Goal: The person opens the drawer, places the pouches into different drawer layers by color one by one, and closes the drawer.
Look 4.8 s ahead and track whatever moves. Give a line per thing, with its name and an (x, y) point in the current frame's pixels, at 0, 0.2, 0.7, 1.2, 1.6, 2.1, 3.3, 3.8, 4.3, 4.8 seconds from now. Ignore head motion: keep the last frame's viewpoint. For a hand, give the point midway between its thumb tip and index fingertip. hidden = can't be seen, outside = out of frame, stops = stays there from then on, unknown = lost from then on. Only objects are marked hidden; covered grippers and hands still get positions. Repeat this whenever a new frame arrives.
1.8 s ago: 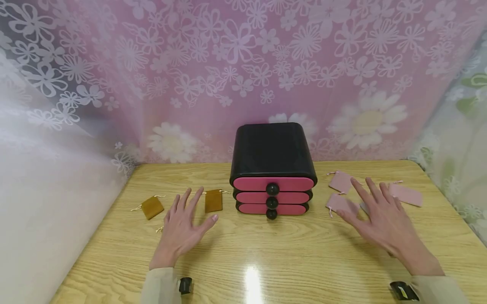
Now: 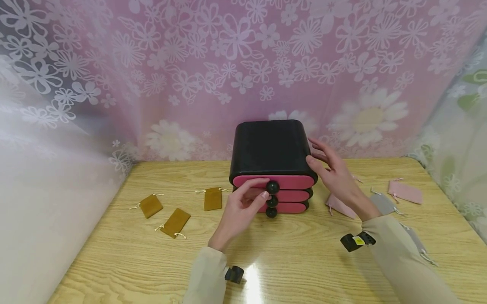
pink drawer with black knob: (273, 181) (273, 181) (273, 181) (275, 180) (276, 180) (276, 182) (276, 187) (276, 189) (276, 192) (277, 195)
left hand: (273, 188) (274, 187) (276, 188) (279, 187) (279, 187) (279, 189) (279, 197) (280, 200) (280, 203) (281, 206)

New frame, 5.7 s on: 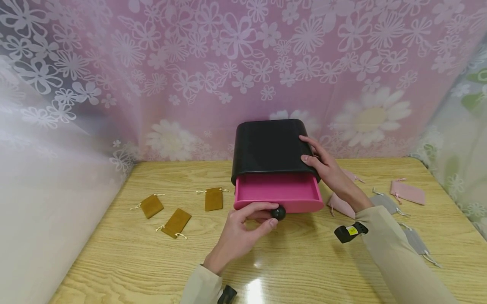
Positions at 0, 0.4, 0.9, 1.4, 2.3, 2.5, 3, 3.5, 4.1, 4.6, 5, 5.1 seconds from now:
left hand: (282, 215) (282, 218) (282, 223) (280, 226) (278, 228) (271, 228) (255, 228) (232, 217) (224, 204) (220, 196) stops

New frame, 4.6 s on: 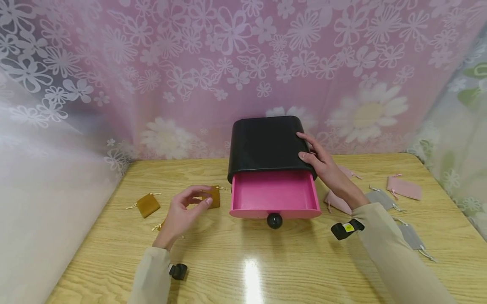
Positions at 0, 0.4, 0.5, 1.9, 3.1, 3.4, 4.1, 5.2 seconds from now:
mustard drawstring pouch: (213, 197) (213, 197) (213, 197) (212, 198) (212, 200) (212, 200) (213, 190) (208, 179)
left hand: (216, 195) (216, 194) (216, 194) (218, 199) (217, 204) (216, 203) (216, 191) (213, 181)

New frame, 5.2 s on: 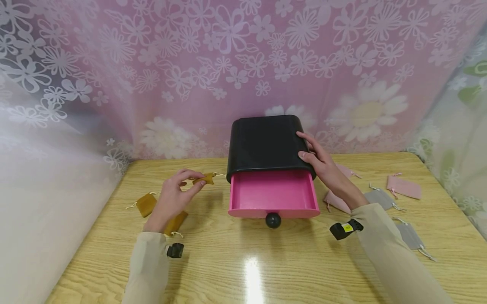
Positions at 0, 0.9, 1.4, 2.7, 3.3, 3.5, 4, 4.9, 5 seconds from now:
mustard drawstring pouch: (205, 179) (203, 173) (203, 171) (230, 177) (245, 182) (248, 183) (254, 186) (258, 195) (258, 195)
left hand: (211, 180) (207, 177) (207, 175) (232, 183) (248, 186) (251, 188) (257, 189) (261, 192) (261, 192)

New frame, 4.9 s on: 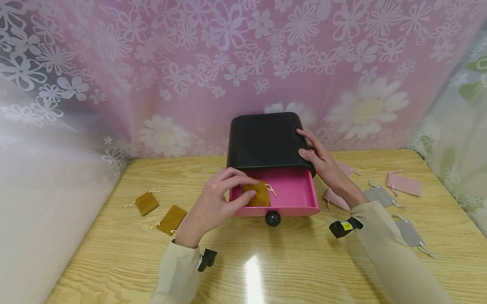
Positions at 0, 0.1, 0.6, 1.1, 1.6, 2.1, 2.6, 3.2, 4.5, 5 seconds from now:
left hand: (261, 191) (261, 191) (255, 190) (243, 186) (236, 186) (227, 188) (216, 190) (200, 196) (184, 217) (185, 220)

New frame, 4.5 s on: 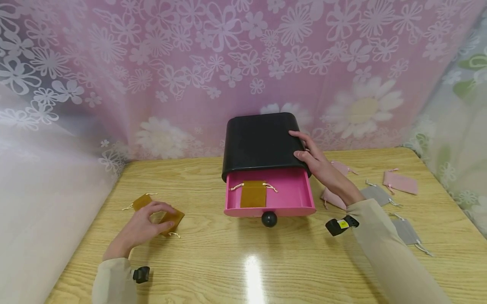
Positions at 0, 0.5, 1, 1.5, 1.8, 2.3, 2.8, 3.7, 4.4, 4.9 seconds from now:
mustard drawstring pouch: (173, 220) (173, 218) (173, 219) (173, 219) (173, 220) (172, 221) (173, 220) (174, 207) (176, 200) (180, 196)
left hand: (182, 219) (182, 221) (182, 224) (183, 225) (183, 225) (183, 224) (184, 219) (186, 204) (190, 196) (194, 191)

